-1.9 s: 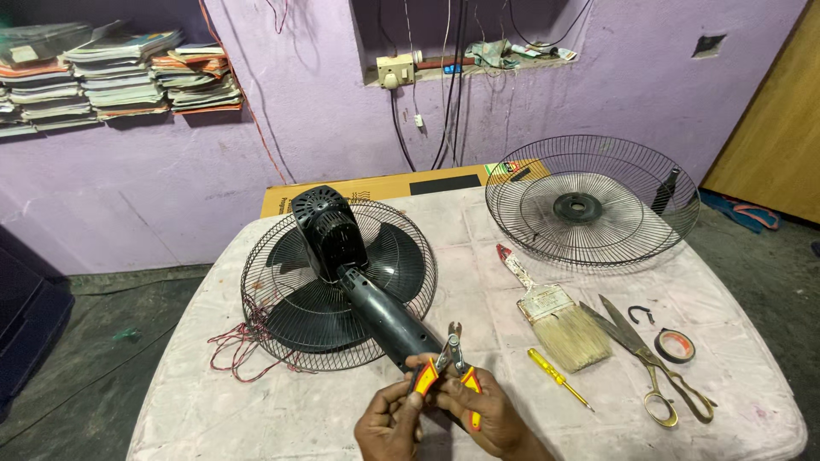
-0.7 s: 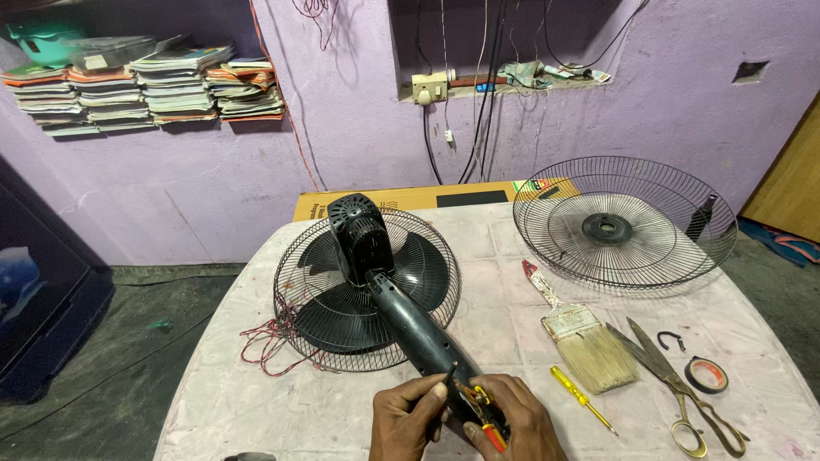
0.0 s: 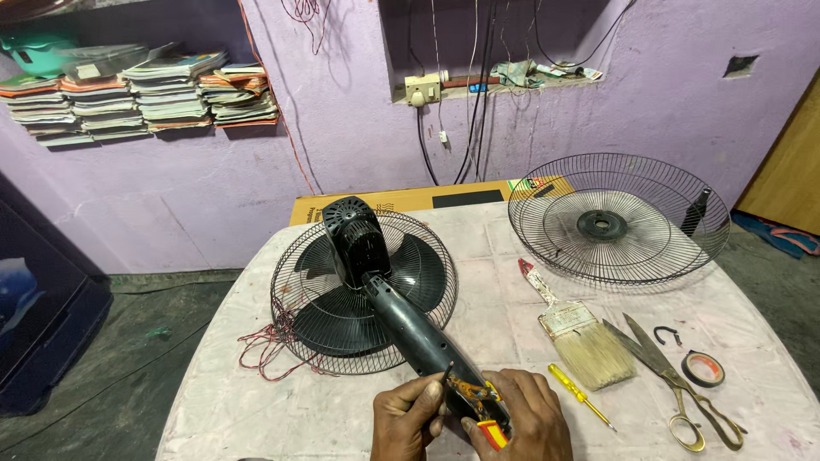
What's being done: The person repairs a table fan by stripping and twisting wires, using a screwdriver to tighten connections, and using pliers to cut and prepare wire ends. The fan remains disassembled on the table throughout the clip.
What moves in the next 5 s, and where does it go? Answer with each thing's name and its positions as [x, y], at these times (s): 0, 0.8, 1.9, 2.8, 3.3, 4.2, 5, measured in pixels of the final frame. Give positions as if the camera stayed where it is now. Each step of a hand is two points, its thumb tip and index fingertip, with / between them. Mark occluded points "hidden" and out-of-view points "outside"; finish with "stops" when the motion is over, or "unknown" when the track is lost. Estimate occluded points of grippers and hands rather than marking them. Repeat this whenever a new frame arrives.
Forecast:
yellow and red handled cutting pliers: [482, 410] [482, 414] [484, 426] [478, 425] stops
black power cable: [443, 380] [442, 385] [445, 398] [437, 393] stops
left hand: [436, 383]/[451, 375] [438, 387]/[448, 378] [442, 408]/[448, 393] [434, 400]/[441, 382] [438, 404]/[443, 386] [435, 406]/[445, 393] [430, 405]/[442, 398]
right hand: [473, 425]/[484, 372] [470, 435]/[484, 371] [473, 448]/[483, 391] [482, 450]/[483, 381] [479, 456]/[483, 383] [479, 447]/[484, 400] [482, 453]/[476, 390]

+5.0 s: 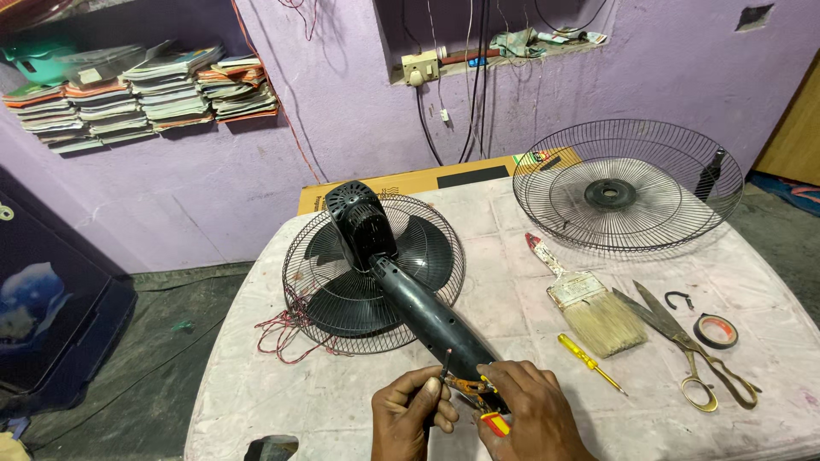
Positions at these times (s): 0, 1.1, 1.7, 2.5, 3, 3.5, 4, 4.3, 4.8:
right hand: [488, 425]/[479, 364] [474, 423]/[473, 375] [476, 428]/[481, 365] [474, 431]/[478, 374] [478, 417]/[482, 383] [476, 427]/[481, 367] [475, 429]/[479, 367] [479, 432]/[482, 367] [485, 427]/[487, 374]

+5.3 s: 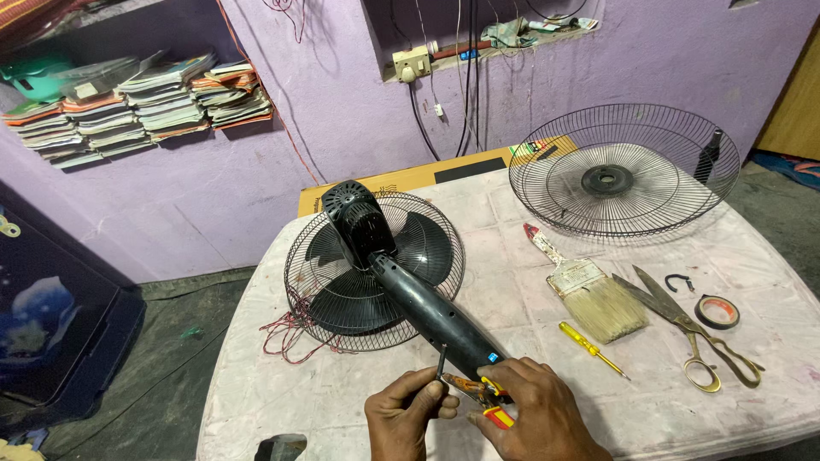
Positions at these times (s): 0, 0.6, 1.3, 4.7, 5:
yellow and red handled cutting pliers: [486, 396] [483, 397] [487, 401] [507, 316] [507, 316]
black power cable: [438, 373] [439, 371] [442, 376] [476, 403] [472, 379]
right hand: [478, 424]/[480, 367] [478, 426]/[482, 360] [481, 419]/[487, 377] [476, 374]/[477, 386] [485, 368]/[475, 366]

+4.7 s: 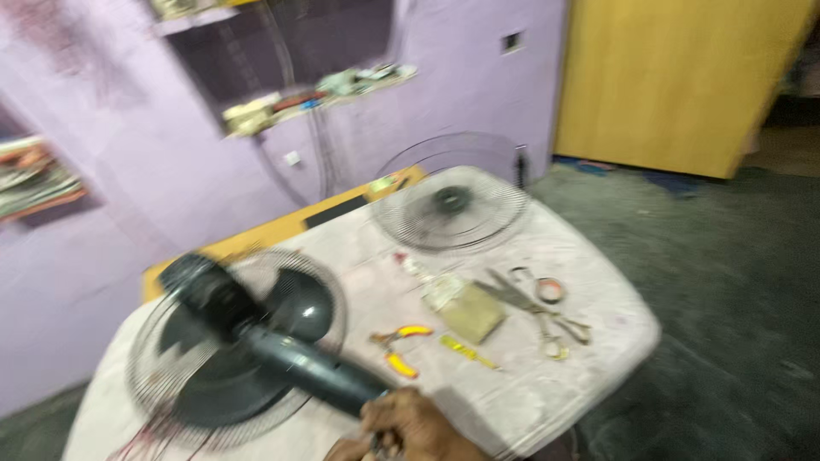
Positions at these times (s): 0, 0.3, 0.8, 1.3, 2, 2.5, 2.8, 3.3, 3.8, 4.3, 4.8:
black power cable: [377, 447] [367, 424] [364, 432] [356, 443] [363, 451] [363, 448] [362, 448] [362, 455] [359, 445] [369, 455] [370, 454]
short piece of black cable sheath: hidden hidden [427, 369] [357, 426] hidden hidden hidden hidden hidden hidden hidden
right hand: [372, 416]/[375, 429] [375, 409]/[366, 410] [373, 425]/[376, 415] [371, 431]/[363, 420] [370, 448]/[363, 448] [373, 447]/[366, 442] [369, 448]/[359, 433] outside/[356, 446] [367, 446]/[365, 435] [375, 426]/[374, 450] [376, 433]/[370, 441]

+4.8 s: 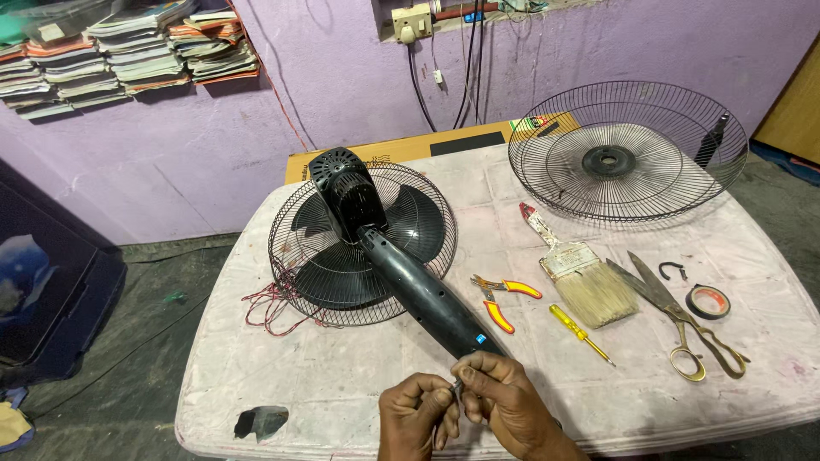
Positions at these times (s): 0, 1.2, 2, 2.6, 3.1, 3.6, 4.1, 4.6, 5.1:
black power cable: [456, 387] [460, 408] [409, 393] [445, 384] [456, 384] [457, 386] [464, 389] [450, 387] [450, 394]
short piece of black cable sheath: hidden hidden [563, 374] [501, 231] stops
left hand: [447, 388]/[452, 392] [454, 413]/[457, 404] [399, 412]/[413, 394] [447, 393]/[450, 383] [453, 401]/[456, 389] [459, 396]/[461, 383] [468, 401]/[466, 390] [441, 371]/[447, 374] [444, 382]/[446, 379]
right hand: [467, 371]/[458, 375] [472, 421]/[468, 400] [557, 379]/[550, 361] [505, 338]/[514, 293] [469, 374]/[461, 375] [475, 381]/[467, 383] [472, 395]/[475, 398] [469, 401]/[474, 397] [458, 403]/[462, 394]

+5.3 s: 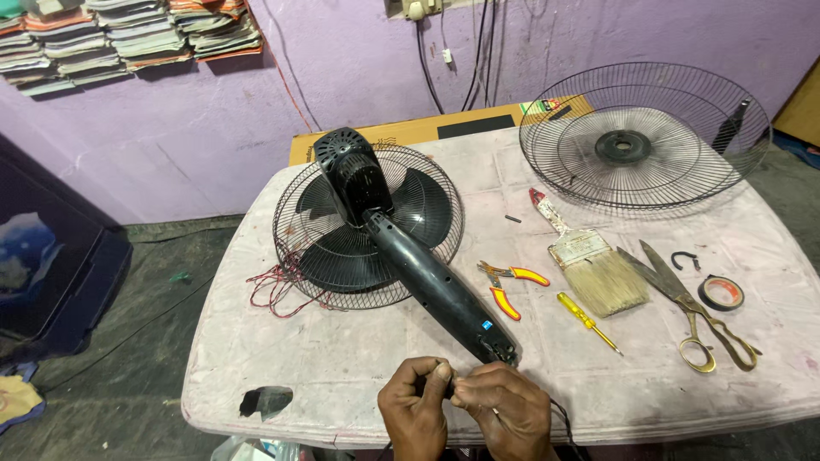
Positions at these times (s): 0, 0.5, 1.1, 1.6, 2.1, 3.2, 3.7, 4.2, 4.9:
black power cable: [450, 385] [441, 379] [433, 379] [461, 403] [468, 392] [436, 382] [435, 385] [456, 392] [437, 387]
left hand: [444, 365]/[446, 366] [432, 356]/[436, 361] [426, 350]/[430, 355] [459, 393]/[460, 378] [461, 397]/[458, 364] [433, 375]/[439, 372] [429, 366]/[436, 367] [447, 398]/[455, 382] [440, 400]/[431, 380]
right hand: [454, 397]/[460, 391] [456, 417]/[451, 414] [444, 436]/[449, 429] [490, 382]/[484, 376] [486, 371]/[484, 374] [445, 406]/[456, 395] [437, 439]/[450, 425] [484, 369]/[475, 369] [503, 336]/[514, 314]

